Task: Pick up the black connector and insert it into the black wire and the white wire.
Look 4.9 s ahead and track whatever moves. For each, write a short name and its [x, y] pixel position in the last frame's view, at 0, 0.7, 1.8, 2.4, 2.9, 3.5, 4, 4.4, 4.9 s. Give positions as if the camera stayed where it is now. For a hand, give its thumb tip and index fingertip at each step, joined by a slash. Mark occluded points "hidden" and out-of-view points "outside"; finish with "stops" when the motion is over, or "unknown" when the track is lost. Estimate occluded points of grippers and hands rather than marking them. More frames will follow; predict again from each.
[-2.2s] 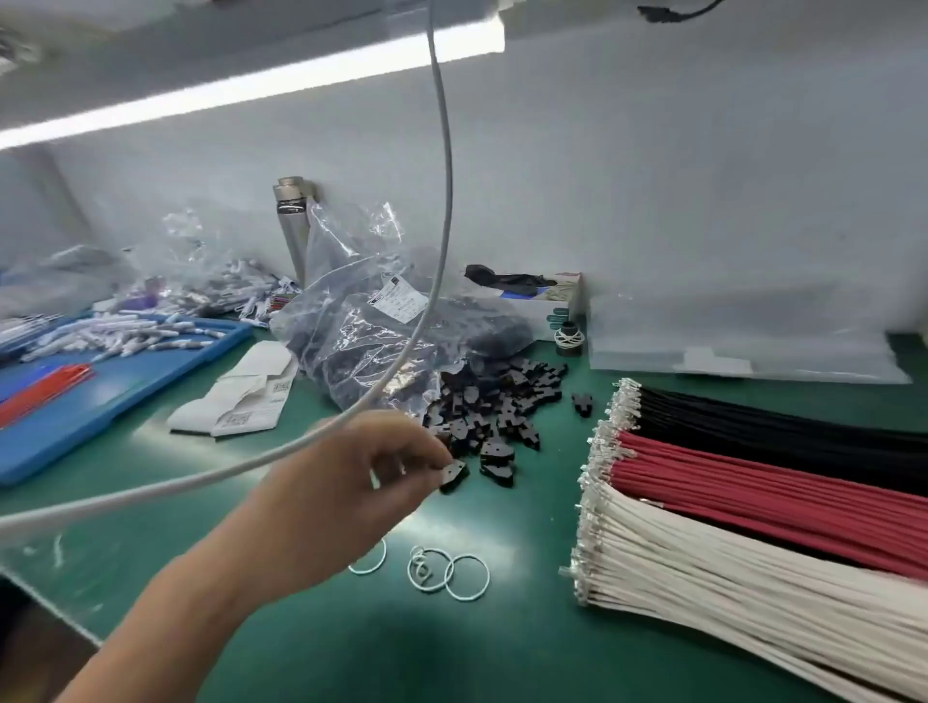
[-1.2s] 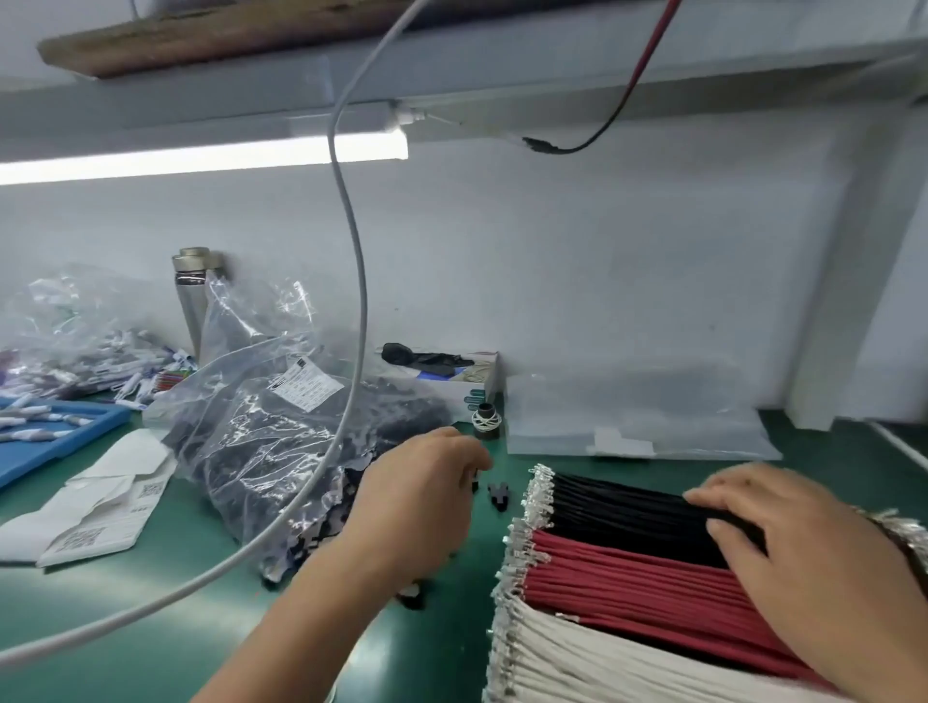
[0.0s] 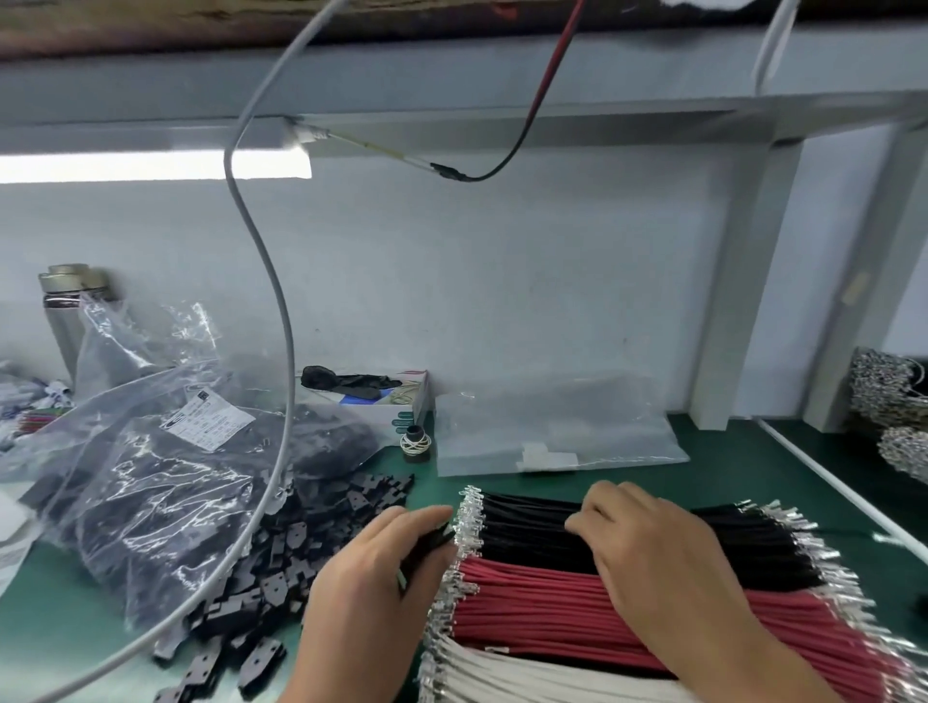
black plastic connector: [426, 548] [447, 549] [486, 574] [480, 580] [482, 574] [488, 580] [491, 584] [434, 530] [443, 528]
black wire: hidden [566, 537] [657, 582] [669, 582] [676, 581] [686, 599] [719, 620] [680, 556] [628, 525]
left hand: [456, 562]/[458, 519] [481, 563]/[481, 523] [507, 594]/[519, 564] [497, 592]/[518, 560] [499, 589]/[519, 566] [507, 590]/[522, 574] [502, 594]/[522, 586] [455, 538]/[466, 505] [447, 539]/[453, 512]
right hand: [621, 577]/[584, 552] [617, 538]/[601, 538] [588, 559]/[563, 555] [586, 575]/[563, 560] [589, 563]/[560, 556] [562, 569]/[548, 563] [548, 564]/[541, 570] [544, 559]/[546, 560] [505, 598]/[506, 584]

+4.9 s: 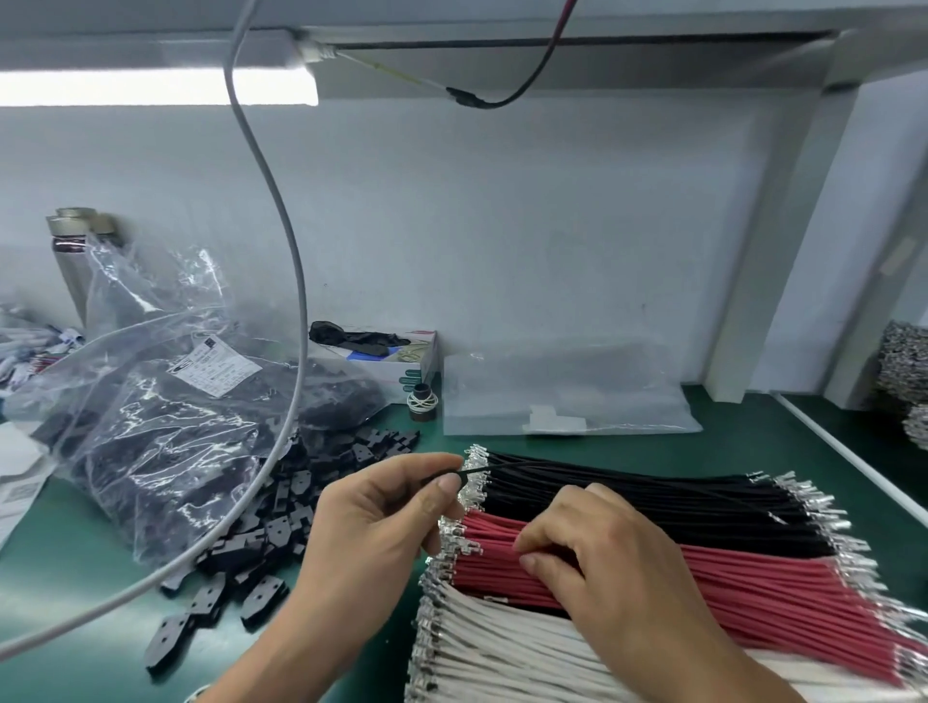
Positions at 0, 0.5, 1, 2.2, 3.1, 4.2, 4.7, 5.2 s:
black plastic connector: [447, 478] [449, 482] [461, 491] [487, 521] [474, 508] [478, 514] [479, 514] [489, 529]
black wire: [638, 483] [637, 483] [639, 491] hidden [654, 564] hidden hidden hidden
red wire: [687, 577] [731, 575] [747, 569] [754, 595] [667, 556] [722, 591] [735, 581] [738, 595]
left hand: [450, 489]/[458, 463] [452, 490]/[458, 465] [456, 497]/[469, 473] [504, 552]/[508, 506] [497, 524]/[497, 509] [509, 552]/[498, 510] [499, 550]/[497, 512] [523, 560]/[511, 523]
right hand: [507, 550]/[509, 537] [581, 550]/[552, 539] [572, 526]/[558, 510] [557, 514]/[551, 519] [482, 641]/[483, 579] [559, 532]/[553, 537] stops

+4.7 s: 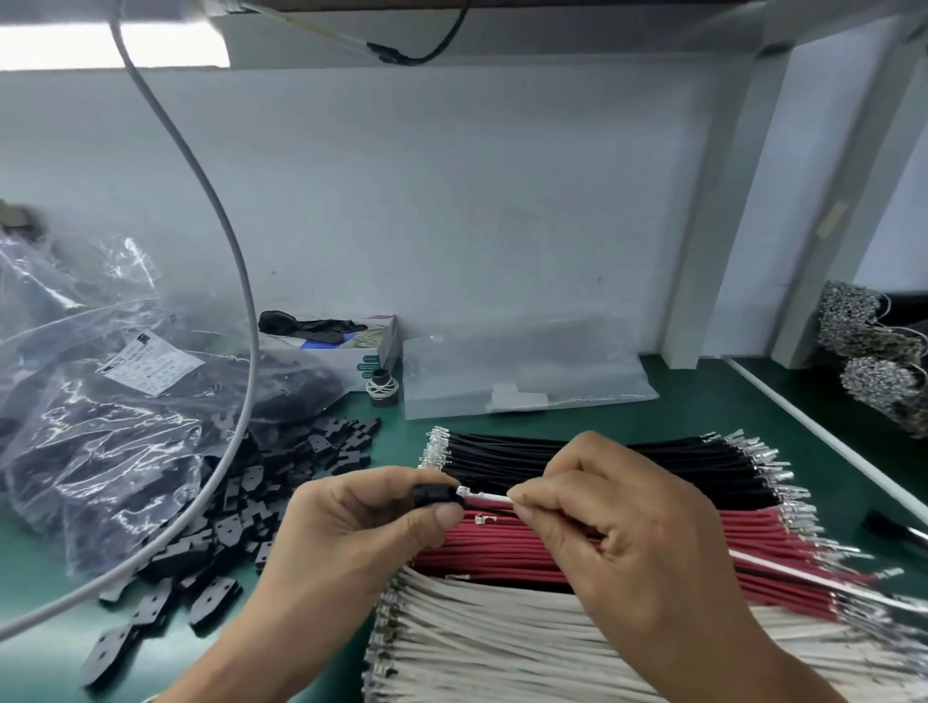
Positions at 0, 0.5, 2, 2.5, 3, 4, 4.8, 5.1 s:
black plastic connector: [435, 494] [444, 508] hidden hidden [879, 506] stops
red wire: [682, 536] [684, 549] outside outside outside hidden hidden hidden
white wire: [725, 551] [725, 551] outside outside outside hidden hidden hidden
black plastic connector: hidden hidden [301, 522] [302, 502] [302, 482] [397, 471] [429, 502] [436, 511]
black wire: hidden hidden hidden hidden hidden [641, 424] [674, 506] [686, 516]
left hand: [453, 528]/[452, 490] [476, 535]/[466, 499] [305, 565]/[307, 510] unknown
right hand: [517, 501]/[513, 503] [515, 506]/[510, 509] outside unknown

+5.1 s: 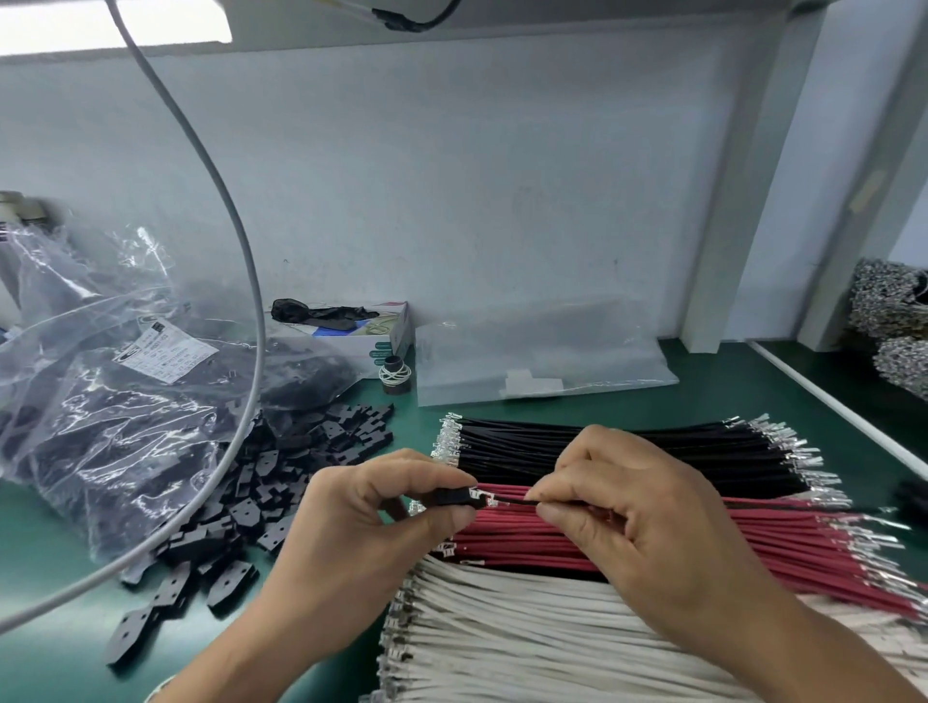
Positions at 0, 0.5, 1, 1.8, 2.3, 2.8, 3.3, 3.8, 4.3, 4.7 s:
black plastic connector: [450, 497] [466, 511] [468, 510] [433, 469] [458, 472] [455, 475] [465, 492] [468, 499] [444, 473] [438, 473]
black wire: [710, 503] [703, 507] [701, 511] [647, 475] [676, 477] [674, 484] [689, 495] [704, 507] [674, 493] [665, 501]
red wire: hidden hidden hidden [703, 514] [722, 521] [719, 521] [733, 520] [719, 514] [674, 496] [665, 509]
left hand: [471, 520]/[476, 485] [483, 534]/[492, 501] [481, 523]/[490, 489] [450, 479]/[447, 443] [439, 480]/[456, 456] [438, 456]/[449, 451] [451, 476]/[466, 473] [480, 526]/[481, 486] [467, 497]/[459, 466] [451, 488]/[447, 456]
right hand: [540, 504]/[530, 512] [525, 497]/[519, 510] [519, 487]/[517, 504] [534, 498]/[532, 505] [535, 477]/[519, 462] [527, 479]/[513, 456] [530, 483]/[511, 474] [526, 485]/[531, 501] [521, 489]/[522, 477] [458, 593]/[469, 566]

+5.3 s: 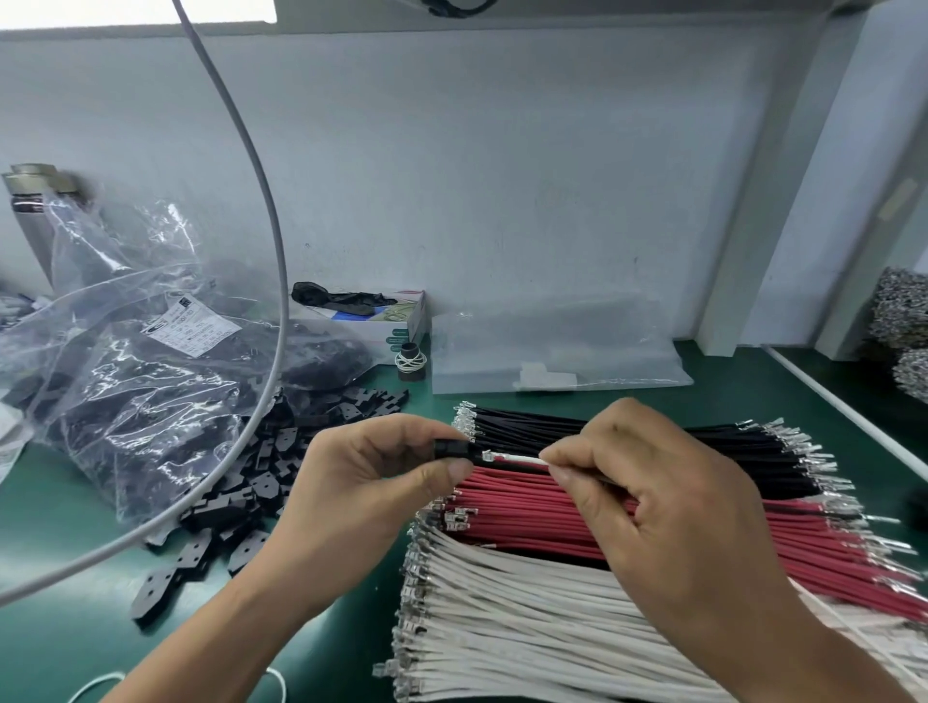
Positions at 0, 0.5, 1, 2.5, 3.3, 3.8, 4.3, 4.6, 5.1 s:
black plastic connector: [455, 449] [457, 457] [461, 466] [424, 400] [912, 483] stops
black wire: [682, 490] hidden hidden [683, 469] outside outside hidden hidden hidden
red wire: [682, 496] hidden hidden [683, 474] outside outside hidden hidden hidden
white wire: [718, 539] [766, 471] [740, 523] [683, 474] outside outside hidden hidden hidden
black plastic connector: hidden hidden hidden hidden [365, 478] [372, 417] [391, 435] [415, 423] [468, 465]
black wire: hidden hidden hidden hidden hidden hidden [627, 404] [655, 426] [696, 493]
left hand: [472, 478]/[466, 444] [466, 485]/[469, 455] [473, 499]/[476, 463] [397, 407]/[411, 374] [379, 498]/[382, 462] [377, 429]/[389, 407] [396, 455]/[411, 421] [413, 432]/[434, 402] [473, 483]/[485, 456]
right hand: [558, 466]/[544, 466] [568, 467]/[555, 459] [543, 470]/[532, 474] [573, 443]/[569, 442] outside [598, 406]/[582, 401] [552, 390]/[544, 396] [590, 394]/[590, 408] [589, 472]/[553, 445]

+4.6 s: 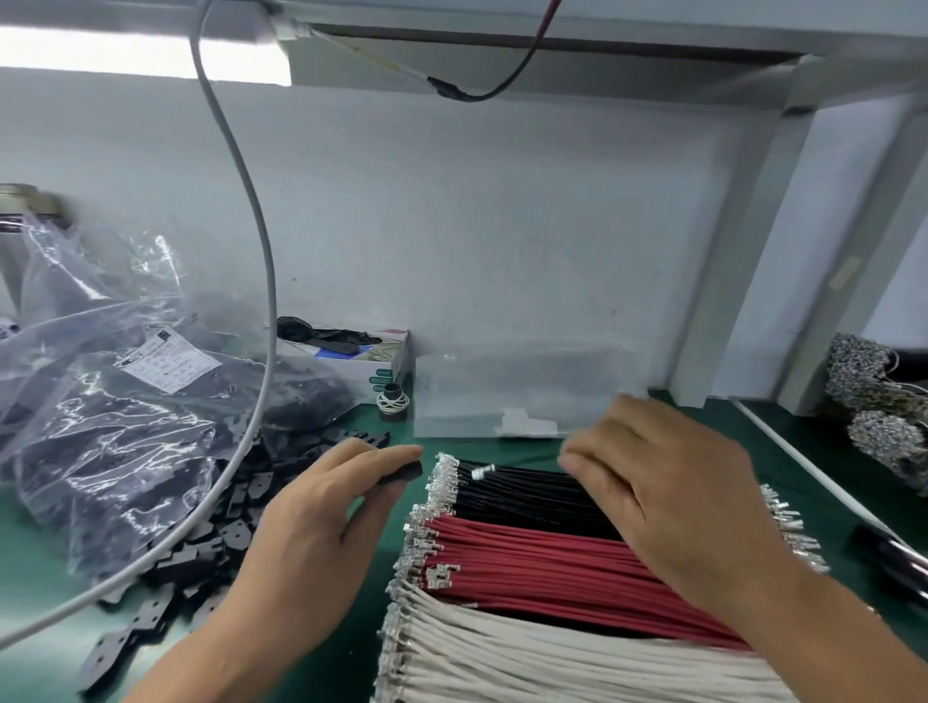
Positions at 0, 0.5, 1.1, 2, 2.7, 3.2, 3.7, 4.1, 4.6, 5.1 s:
black plastic connector: [400, 473] [453, 520] [456, 539] [475, 530] [414, 485] [453, 508] [452, 512] [452, 516] [456, 520] [458, 540]
black wire: [638, 486] [677, 556] [715, 582] [713, 564] [647, 512] [672, 528] hidden hidden hidden hidden
red wire: hidden hidden hidden hidden [697, 582] [723, 584] [715, 591] [731, 608] [696, 575] [691, 573]
left hand: [398, 482]/[420, 451] [458, 538]/[471, 512] [468, 554]/[485, 531] [480, 548]/[487, 516] [428, 498]/[433, 463] [439, 510]/[455, 499] [445, 499]/[451, 499] [440, 503]/[452, 501] [475, 544]/[472, 489] [483, 563]/[476, 531]
right hand: [575, 451]/[574, 464] [574, 530]/[539, 502] [543, 541]/[525, 549] [532, 515]/[532, 521] [536, 528]/[519, 527] [547, 525]/[531, 513] [544, 532]/[522, 524] [542, 527]/[529, 520] [528, 535]/[509, 528] [515, 546]/[514, 553]

